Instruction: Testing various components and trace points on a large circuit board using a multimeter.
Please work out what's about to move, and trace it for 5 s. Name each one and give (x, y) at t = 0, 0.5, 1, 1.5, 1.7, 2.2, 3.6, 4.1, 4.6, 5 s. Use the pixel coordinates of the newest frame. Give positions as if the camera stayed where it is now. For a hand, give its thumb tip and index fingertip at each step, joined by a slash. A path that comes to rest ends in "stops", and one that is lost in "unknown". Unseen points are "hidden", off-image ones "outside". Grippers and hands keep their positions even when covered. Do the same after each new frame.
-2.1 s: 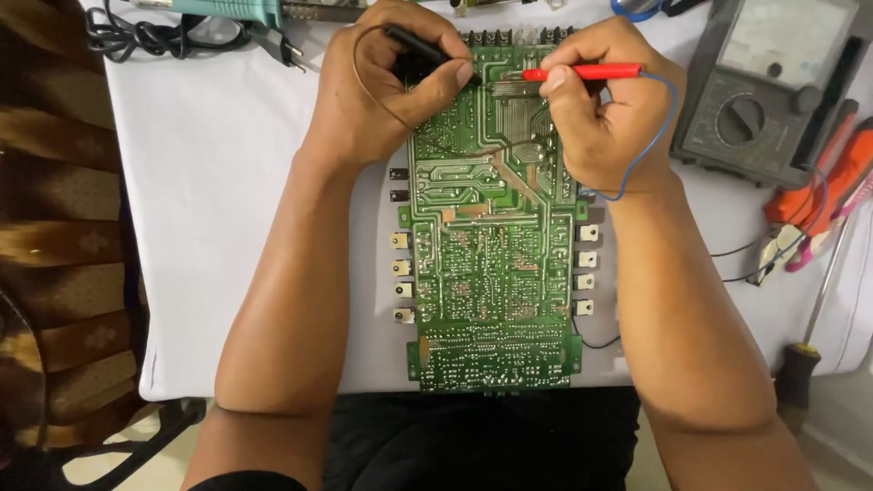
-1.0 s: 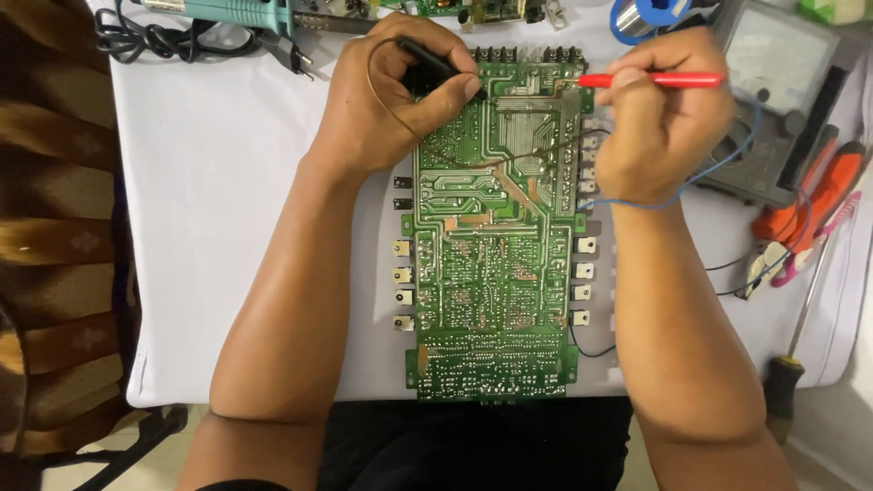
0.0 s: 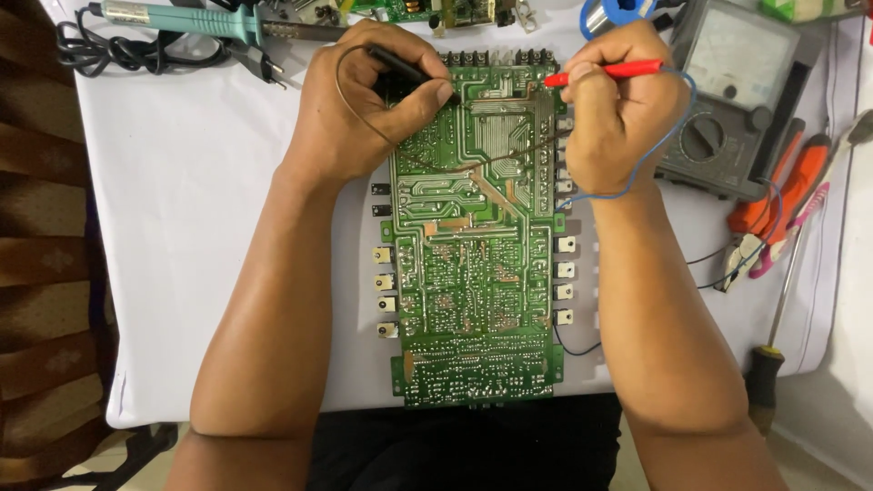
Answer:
left hand: (448, 84)/(436, 75) (441, 75)/(430, 71) (441, 76)/(430, 73) (437, 76)/(427, 70) (438, 83)/(425, 74) (444, 93)/(433, 88) (429, 91)/(423, 90) stops
right hand: (592, 68)/(575, 79) (591, 69)/(573, 79) (612, 65)/(597, 66) (607, 63)/(588, 71) (605, 63)/(589, 72) (608, 61)/(590, 68) (607, 61)/(588, 68) (608, 62)/(589, 69) (602, 67)/(579, 81) (596, 68)/(577, 82)

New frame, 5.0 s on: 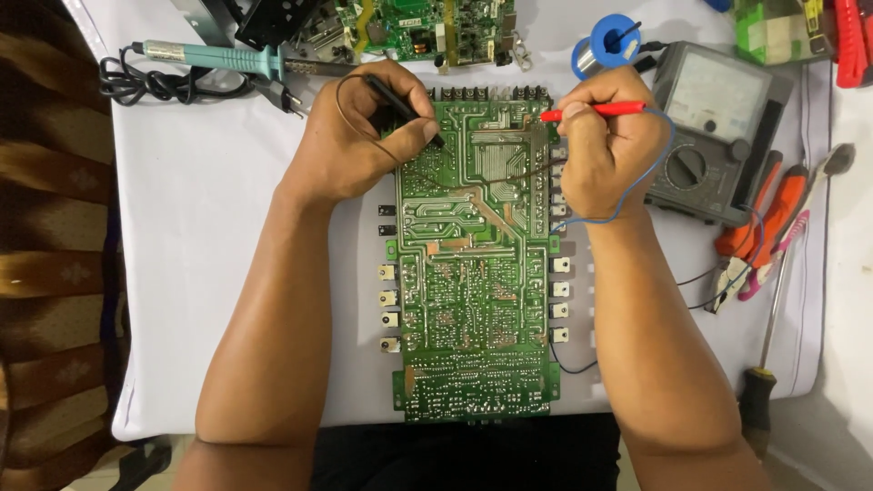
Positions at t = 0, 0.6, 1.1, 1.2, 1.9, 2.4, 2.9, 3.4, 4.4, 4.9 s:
red multimeter probe: (591, 110) (587, 111) (588, 111) (589, 111) (591, 111) (587, 112) (580, 112) (584, 104) (575, 100) (541, 130)
right hand: (584, 106)/(568, 118) (584, 106)/(565, 117) (581, 104)/(567, 112) (581, 104)/(565, 114) (577, 101)/(566, 108) (574, 100)/(564, 105) (569, 103)/(555, 109) (572, 92)/(559, 101) (561, 86)/(554, 105) (507, 126)/(503, 116)

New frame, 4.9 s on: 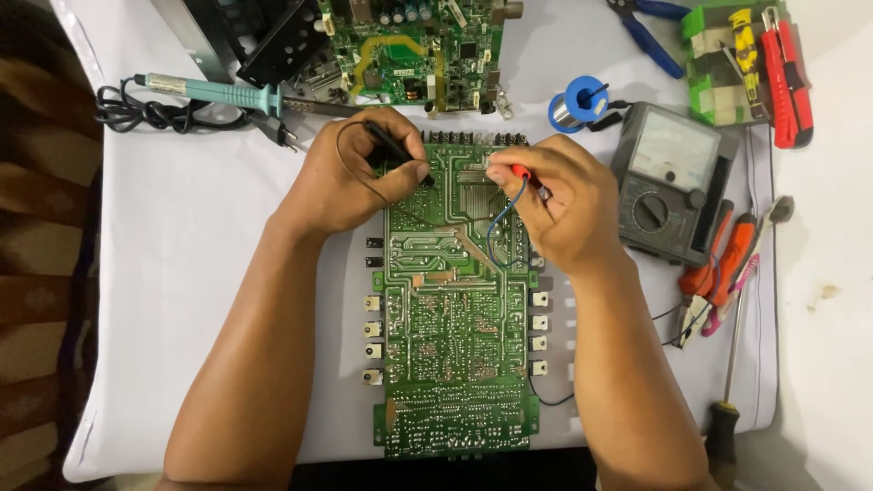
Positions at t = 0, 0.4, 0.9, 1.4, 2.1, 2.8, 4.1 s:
red multimeter probe: (522, 175) (551, 141) (547, 138) (546, 136) (546, 137) (555, 141) (541, 151)
right hand: (492, 169)/(488, 161) (530, 145)/(541, 123) (521, 140)/(534, 120) (523, 139)/(543, 122) (524, 137)/(540, 128) (531, 137)/(552, 126) (549, 153)/(576, 97)

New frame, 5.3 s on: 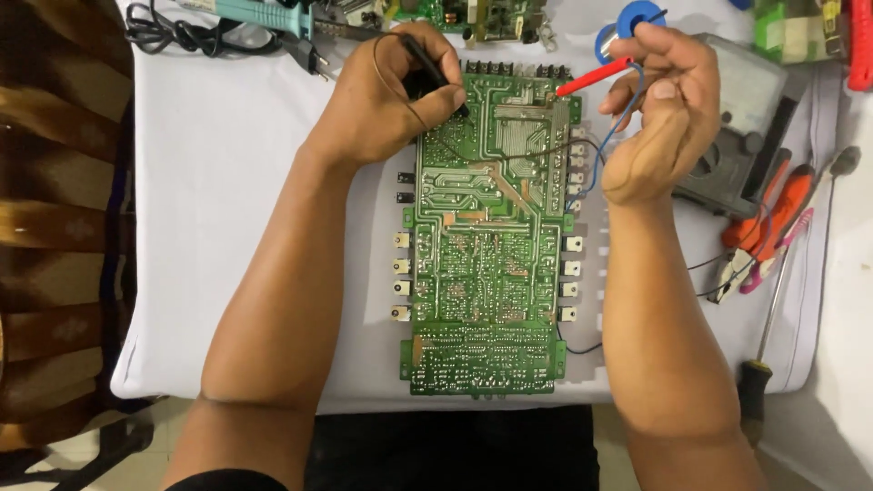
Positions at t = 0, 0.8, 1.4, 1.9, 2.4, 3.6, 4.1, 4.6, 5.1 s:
red multimeter probe: (591, 79) (590, 77) (663, 95) (632, 99) stops
black multimeter probe: (435, 75) (437, 71) (438, 72) (436, 74) (435, 73) (438, 75) (436, 70) (423, 47) (412, 40)
left hand: (463, 89)/(452, 88) (465, 89)/(457, 88) (466, 90)/(456, 92) (464, 92)/(457, 94) (463, 90)/(455, 95) (465, 91)/(457, 90) (464, 84)/(455, 84) (454, 53)/(439, 49) (443, 46)/(428, 42)
right hand: (667, 86)/(644, 39) (579, 88)/(583, 56) (644, 101)/(625, 105) (620, 106)/(604, 115) stops

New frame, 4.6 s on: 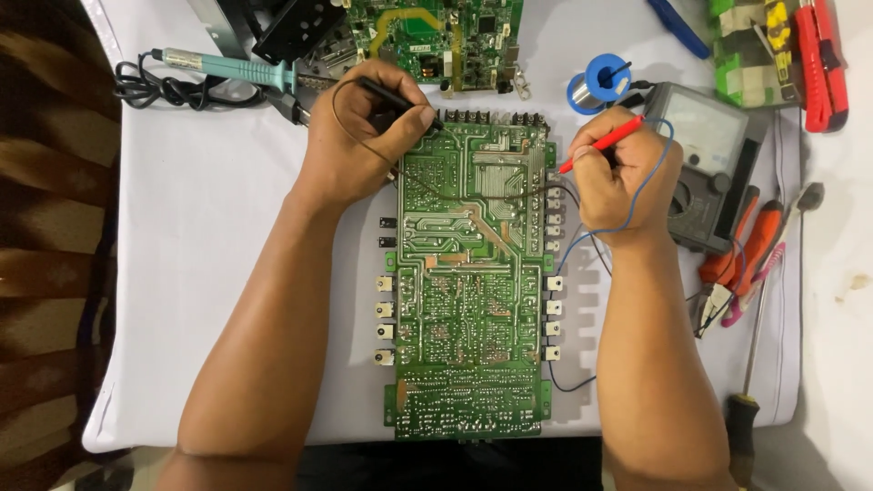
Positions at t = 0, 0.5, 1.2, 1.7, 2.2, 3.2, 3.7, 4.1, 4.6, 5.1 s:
red multimeter probe: (599, 146) (598, 146) (599, 145) (599, 146) (601, 145) hidden hidden hidden (623, 154) (612, 155)
black multimeter probe: (400, 102) (389, 96) (367, 89) (368, 88) (365, 87) (367, 71) (366, 72) (373, 67) (370, 95) (368, 90)
left hand: (430, 107)/(415, 103) (418, 101)/(405, 97) (393, 92)/(382, 87) (397, 92)/(384, 89) (393, 91)/(380, 86) (405, 101)/(395, 81) (405, 101)/(392, 80) (406, 93)/(401, 73) (397, 103)/(385, 94) (396, 99)/(384, 90)

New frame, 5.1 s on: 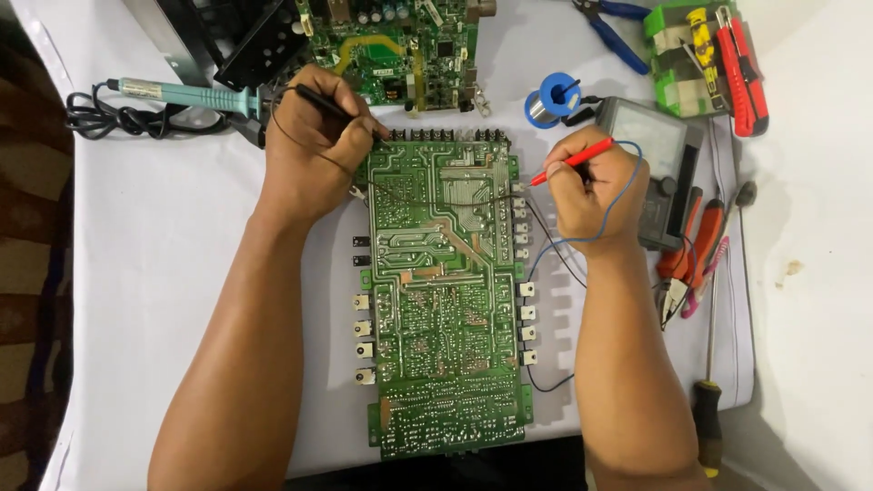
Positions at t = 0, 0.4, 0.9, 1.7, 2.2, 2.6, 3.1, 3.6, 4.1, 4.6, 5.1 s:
red multimeter probe: (569, 162) (567, 162) (581, 170) (631, 416) (613, 415) (619, 433) (619, 416) (626, 409) (684, 418) (569, 175) (591, 176)
black multimeter probe: (334, 110) (335, 110) (341, 113) (251, 192) (249, 377) (258, 378) (263, 384) (251, 366) (110, 395) (248, 111) (270, 76)
left hand: (363, 118)/(350, 110) (361, 117)/(350, 106) (374, 120)/(355, 111) (276, 186)/(274, 168) (269, 372)/(270, 349) (272, 378)/(279, 349) (284, 376)/(289, 352) (267, 361)/(268, 339) (108, 427)/(136, 330) (255, 95)/(266, 72) (259, 69)/(271, 54)
right hand: (560, 168)/(549, 171) (555, 167)/(544, 171) (564, 167)/(557, 170) (621, 412)/(612, 393) (597, 416)/(592, 399) (607, 434)/(595, 412) (609, 413)/(596, 397) (620, 404)/(609, 390) (682, 418)/(667, 387) (536, 198)/(543, 169) (564, 202)/(558, 164)

